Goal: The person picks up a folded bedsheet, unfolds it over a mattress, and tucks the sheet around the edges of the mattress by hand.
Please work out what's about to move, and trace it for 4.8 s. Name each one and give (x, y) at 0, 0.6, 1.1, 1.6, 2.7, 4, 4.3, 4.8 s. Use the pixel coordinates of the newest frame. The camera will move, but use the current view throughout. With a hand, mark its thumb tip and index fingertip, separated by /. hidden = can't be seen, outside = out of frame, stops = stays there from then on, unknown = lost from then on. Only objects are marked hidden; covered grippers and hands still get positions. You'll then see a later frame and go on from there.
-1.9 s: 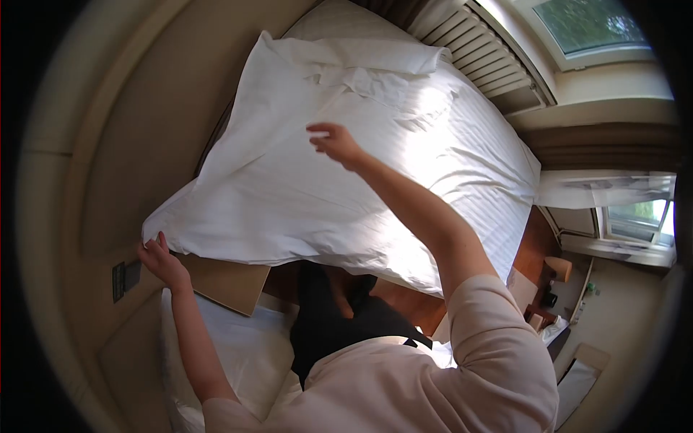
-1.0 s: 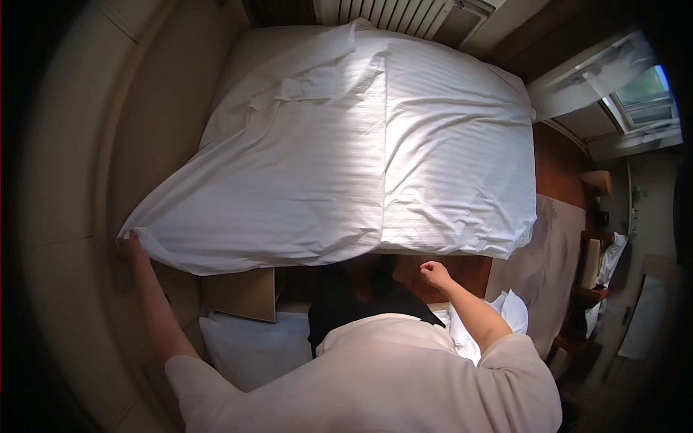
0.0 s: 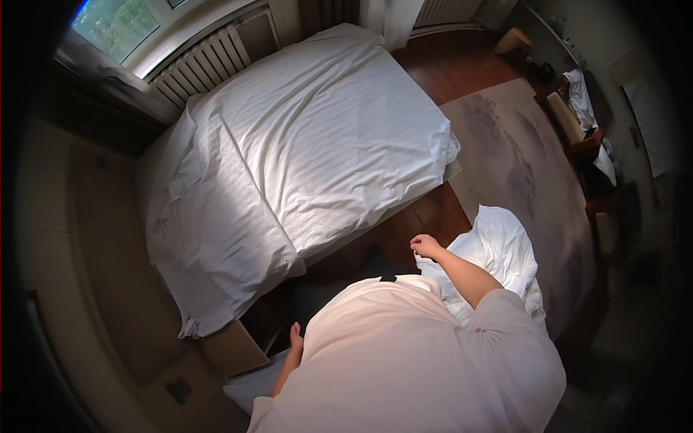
white striped bedsheet: (292, 162) (292, 162) (292, 162) (292, 162) (292, 162) (292, 162) (292, 162) (377, 86)
left hand: (302, 322)/(297, 320) (277, 222)/(277, 228) (462, 149)/(456, 151) (485, 141)/(478, 141) (595, 11)/(590, 1) (436, 69)/(443, 79) (425, 99)/(438, 112) (429, 117)/(442, 124)
right hand: (412, 246)/(411, 244) (476, 266)/(475, 264) (506, 265)/(504, 265) (563, 156)/(561, 155) (534, 45)/(533, 45) (385, 27)/(374, 29) (378, 38)/(369, 40) (373, 31)/(371, 34)

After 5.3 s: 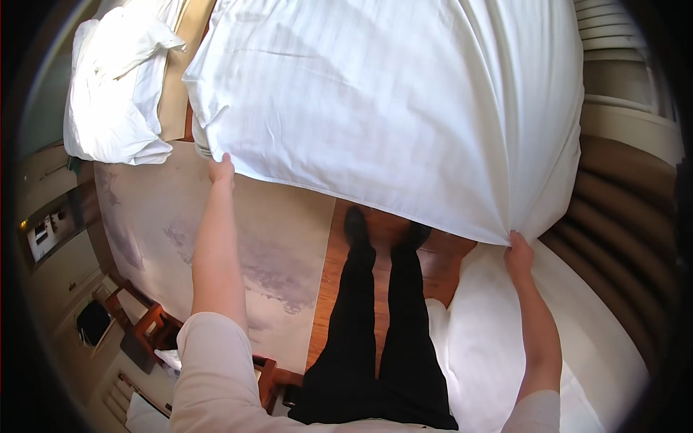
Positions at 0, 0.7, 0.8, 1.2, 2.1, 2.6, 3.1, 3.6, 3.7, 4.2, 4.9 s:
white striped bedsheet: (384, 87) (388, 103) (387, 103) (394, 106) (440, 106) (432, 102) (427, 104) (393, 63) (388, 54) (328, 53) (334, 56)
left hand: (225, 150)/(217, 155) (223, 238)/(224, 238) (220, 238)/(221, 239) (216, 236)/(205, 244) (333, 167)/(323, 175) (334, 166)/(333, 177) (342, 169)/(340, 185) (271, 195)/(258, 197) (249, 191)/(235, 194) (196, 140)/(206, 148) (185, 122)/(179, 108)
right hand: (514, 245)/(511, 233) (477, 284)/(476, 281) (470, 285)/(469, 282) (446, 307)/(444, 300) (556, 231)/(556, 232) (550, 224)/(550, 229) (550, 220)/(564, 218) (505, 248)/(523, 225) (500, 253)/(513, 232) (333, 242)/(340, 233) (271, 133)/(273, 105)

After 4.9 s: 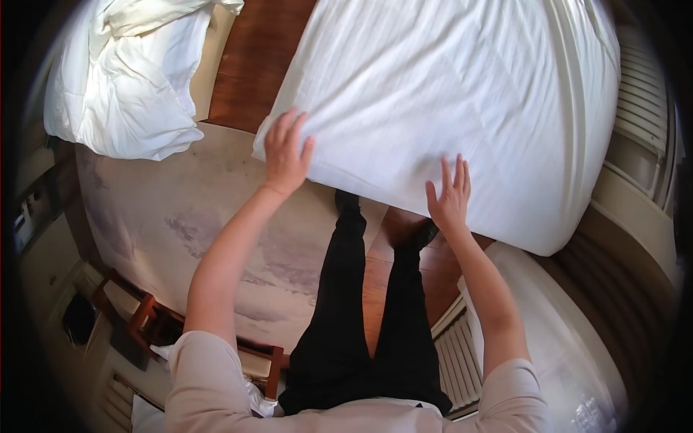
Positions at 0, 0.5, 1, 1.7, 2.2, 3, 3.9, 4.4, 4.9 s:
white striped bedsheet: (455, 92) (458, 113) (474, 94) (472, 111) (475, 90) (494, 15) stops
left hand: (313, 138)/(304, 114) (295, 146)/(267, 137) (285, 150)/(280, 156) (283, 164)/(277, 164) (343, 178)/(329, 145) (243, 323)/(243, 315) (223, 347)/(222, 339) (124, 278)/(125, 274) (91, 204)/(96, 200)
right hand: (432, 183)/(445, 158) (499, 222)/(517, 217) (507, 235)/(501, 236) (511, 239)/(508, 241) (468, 240)/(481, 219) (447, 343)/(449, 335) (405, 341)/(410, 331) (220, 275)/(234, 260) (246, 171)/(267, 161)

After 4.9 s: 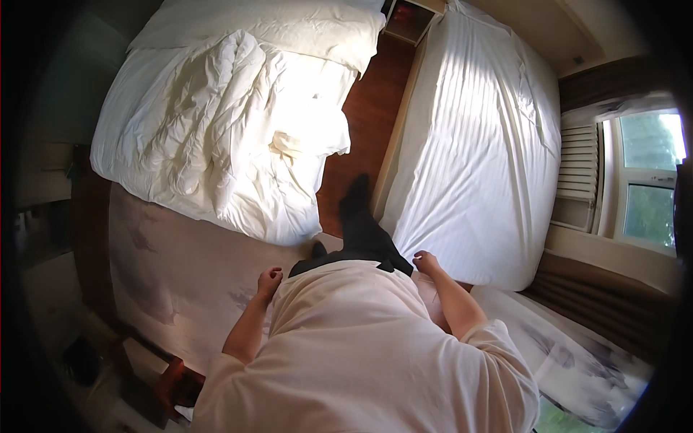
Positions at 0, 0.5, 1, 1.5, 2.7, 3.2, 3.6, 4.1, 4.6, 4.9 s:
white striped bedsheet: (482, 141) (482, 141) (452, 144) (452, 149) (476, 132) (488, 107) (488, 107) (488, 107) (488, 107) (482, 77)
left hand: (280, 273)/(280, 271) (293, 223)/(293, 226) (283, 246)/(283, 250) (287, 236)/(286, 240) (286, 189)/(286, 193) (291, 144)/(287, 152) (342, 17)/(340, 21) outside outside (453, 4)/(464, 3)
right hand: (414, 261)/(415, 257) (390, 173)/(389, 169) (393, 176)/(393, 179) (394, 169)/(397, 174) (407, 185)/(406, 185) (453, 146)/(451, 148) (460, 103)/(459, 105) (462, 62)/(461, 65) (435, 54)/(432, 58) (438, 44)/(435, 47)

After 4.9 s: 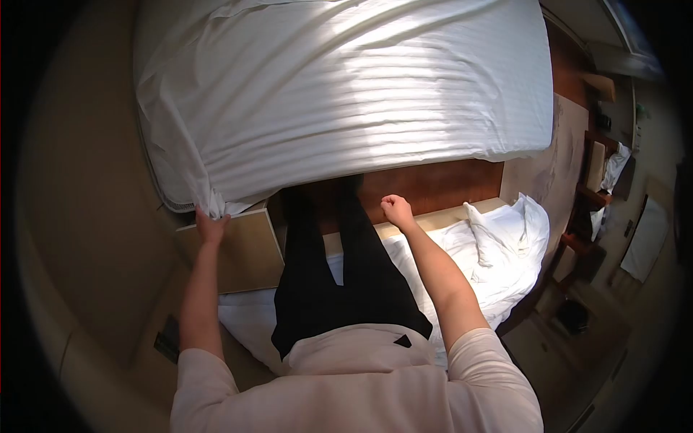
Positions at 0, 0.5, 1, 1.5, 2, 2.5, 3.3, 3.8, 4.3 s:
white striped bedsheet: (341, 87) (319, 107) (316, 109) (309, 111) (296, 91) (282, 94) (279, 98) (267, 101) (282, 99)
left hand: (227, 216)/(196, 201) (213, 209)/(201, 203) (192, 208)/(193, 209) (190, 220)/(184, 219) (188, 184)/(187, 193) (173, 198)/(168, 199) (148, 174)/(145, 177) (193, 183)/(183, 165) (182, 222)/(180, 220)
right hand: (383, 202)/(385, 199) (358, 170)/(357, 175) (351, 172)/(350, 174) (349, 174)/(349, 176) (346, 179)/(346, 180) (341, 180)/(341, 183) (339, 191)/(338, 191) stops

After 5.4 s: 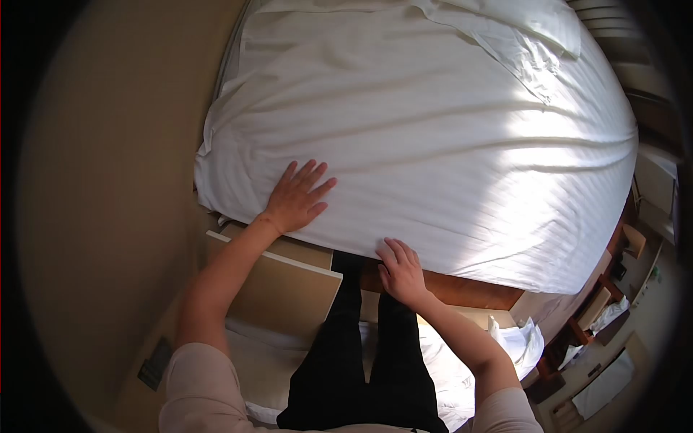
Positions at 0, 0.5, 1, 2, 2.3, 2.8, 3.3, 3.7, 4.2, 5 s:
white striped bedsheet: (433, 135) (432, 121) (445, 97) (468, 50) outside outside outside outside outside outside
left hand: (320, 199)/(328, 173) (260, 147)/(244, 123) (409, 79)/(399, 44) (392, 8)/outside (389, 15)/outside (390, 15)/outside (386, 22)/(355, 2) (386, 21)/(357, 4) outside outside
right hand: (384, 267)/(380, 249) (465, 197)/(485, 181) (457, 79)/(479, 63) (464, 38)/(464, 37) outside outside outside outside outside outside

